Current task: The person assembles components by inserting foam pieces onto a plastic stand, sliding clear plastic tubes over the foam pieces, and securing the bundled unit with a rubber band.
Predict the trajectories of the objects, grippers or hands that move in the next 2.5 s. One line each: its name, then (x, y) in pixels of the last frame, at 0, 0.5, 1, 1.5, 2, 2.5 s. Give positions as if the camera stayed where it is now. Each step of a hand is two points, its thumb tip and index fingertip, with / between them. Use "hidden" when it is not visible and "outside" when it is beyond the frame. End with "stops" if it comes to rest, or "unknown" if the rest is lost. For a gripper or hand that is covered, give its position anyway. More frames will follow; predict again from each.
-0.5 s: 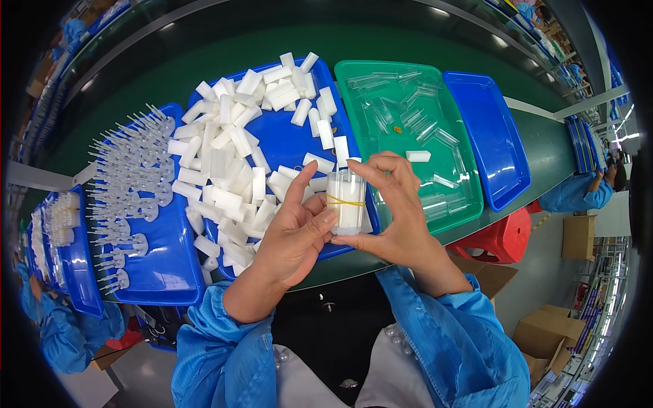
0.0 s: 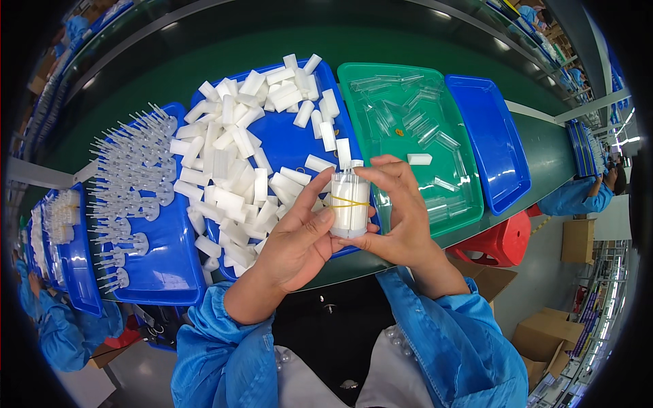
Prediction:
rubber-banded bundle of foam-filled tubes on a plastic stand: (349, 204) (349, 206) (367, 214) stops
left hand: (329, 208)/(343, 173) (329, 212)/(321, 167) (352, 238)/(303, 161) (343, 233)/(278, 172) (355, 239)/(289, 208) (350, 238)/(271, 168)
right hand: (343, 239)/(356, 174) (346, 243)/(362, 174) (374, 246)/(386, 164) (382, 237)/(382, 190) (392, 229)/(390, 194) (387, 235)/(380, 189)

